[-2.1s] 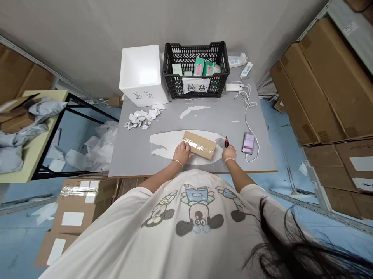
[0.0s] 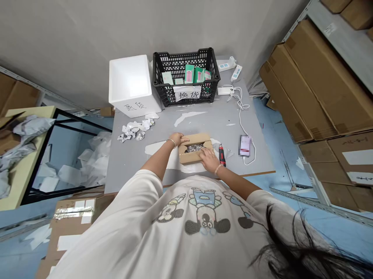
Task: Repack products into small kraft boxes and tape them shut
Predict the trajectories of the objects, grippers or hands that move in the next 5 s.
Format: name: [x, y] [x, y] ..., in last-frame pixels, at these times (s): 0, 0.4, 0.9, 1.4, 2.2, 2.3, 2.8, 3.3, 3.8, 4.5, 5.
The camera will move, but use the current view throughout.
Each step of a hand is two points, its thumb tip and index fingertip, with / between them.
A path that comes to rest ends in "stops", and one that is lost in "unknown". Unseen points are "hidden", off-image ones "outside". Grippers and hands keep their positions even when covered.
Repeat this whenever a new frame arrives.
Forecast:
small kraft box with white label: [195, 149] [197, 153] [198, 156] [196, 155] [185, 153] [184, 153] [188, 158] [184, 167] [180, 162] [177, 164] [167, 169]
clear crinkled plastic wrap: [195, 147] [195, 147] [195, 147] [194, 159] hidden hidden hidden hidden hidden hidden hidden
left hand: [190, 141]/[182, 143] [189, 143]/[183, 146] [188, 146]/[174, 138] [178, 162]/[175, 145] [168, 173]/[171, 161] [168, 173]/[169, 161] [167, 169]/[170, 164] [164, 166]/[164, 161] [160, 157]/[160, 158] [164, 167]/[164, 167] [152, 177]/[151, 175]
right hand: [202, 161]/[199, 156] [204, 165]/[202, 166] [205, 165]/[204, 163] [214, 155]/[211, 148] [206, 168]/[195, 162] [203, 169]/[194, 163] [203, 151]/[204, 142] unknown

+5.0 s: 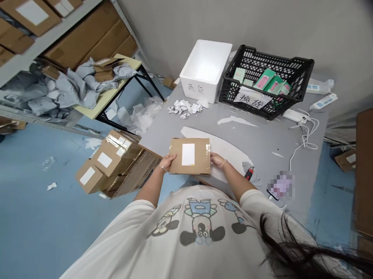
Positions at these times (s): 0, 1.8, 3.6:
small kraft box with white label: [190, 156] [168, 138] [157, 123]
left hand: [177, 155]/[176, 153] [158, 137]/[157, 137] [133, 130]/[135, 131]
right hand: [207, 159]/[206, 157] [174, 138]/[177, 137] [178, 135]/[181, 137]

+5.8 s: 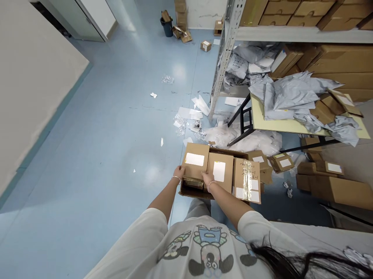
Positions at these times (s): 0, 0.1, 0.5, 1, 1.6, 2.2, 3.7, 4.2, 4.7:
kraft box with wide white label: [195, 161] [195, 159] [195, 160] [259, 180] outside outside outside stops
taped kraft box with handwriting and labels: [247, 181] [247, 181] [247, 181] [247, 181] [247, 181] [247, 181] hidden [242, 176] [256, 180]
left hand: [185, 167]/[184, 167] [182, 164]/[183, 165] [182, 158]/[181, 160] [235, 179]/[232, 172] outside outside [221, 193]/[219, 192] unknown

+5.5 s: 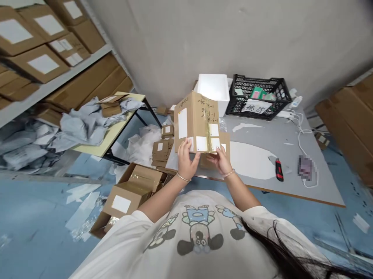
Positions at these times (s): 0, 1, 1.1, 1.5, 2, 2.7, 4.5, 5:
kraft box with wide white label: [223, 149] [223, 149] [223, 149] [223, 149] [216, 149] [212, 145] stops
taped kraft box with handwriting and labels: [197, 124] [259, 145] [254, 147] [244, 152] [245, 152] [240, 147] hidden [243, 147]
kraft box with white and yellow label: [122, 203] [122, 203] [122, 203] [122, 203] [122, 203] [122, 203] [123, 203] [122, 174]
left hand: [198, 153]/[192, 140] [267, 168]/[274, 159] [261, 168]/[268, 159] [245, 174]/[256, 167] [221, 171]/[220, 150] [208, 162]/[200, 146] [124, 212]/[126, 212] [116, 188]/[113, 189]
right hand: [216, 148]/[217, 146] [266, 169]/[257, 164] [263, 169]/[254, 166] [250, 170]/[245, 169] [257, 158]/[254, 156] [245, 154]/[245, 152] [132, 201]/[131, 196] [136, 178]/[135, 168]

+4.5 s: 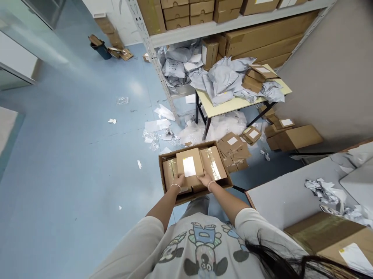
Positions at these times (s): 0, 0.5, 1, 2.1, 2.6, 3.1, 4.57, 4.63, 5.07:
kraft box with wide white label: [341, 250] [341, 250] [341, 250] [341, 250] [341, 250] [341, 243] [334, 230] stops
kraft box with white and yellow label: [189, 167] [225, 162] outside outside outside outside outside outside outside
left hand: [186, 174]/[184, 174] [209, 167]/[205, 163] outside outside outside outside outside outside outside
right hand: [198, 177]/[198, 170] [230, 179]/[234, 168] outside outside outside outside outside outside outside

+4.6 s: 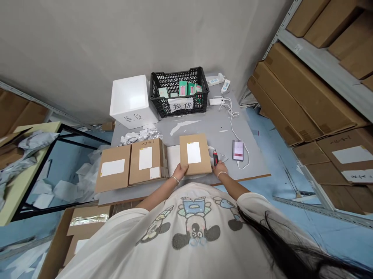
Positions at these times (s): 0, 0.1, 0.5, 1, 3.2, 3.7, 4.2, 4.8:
red and black utility knife: [216, 159] [216, 159] [225, 154] [227, 153] [232, 157] stops
right hand: [213, 166]/[218, 164] [213, 166]/[217, 164] [223, 162]/[226, 160] [226, 160]/[230, 159] [211, 145]/[208, 147] [204, 144]/[205, 149] [209, 151]/[210, 152] [209, 147]/[206, 151]

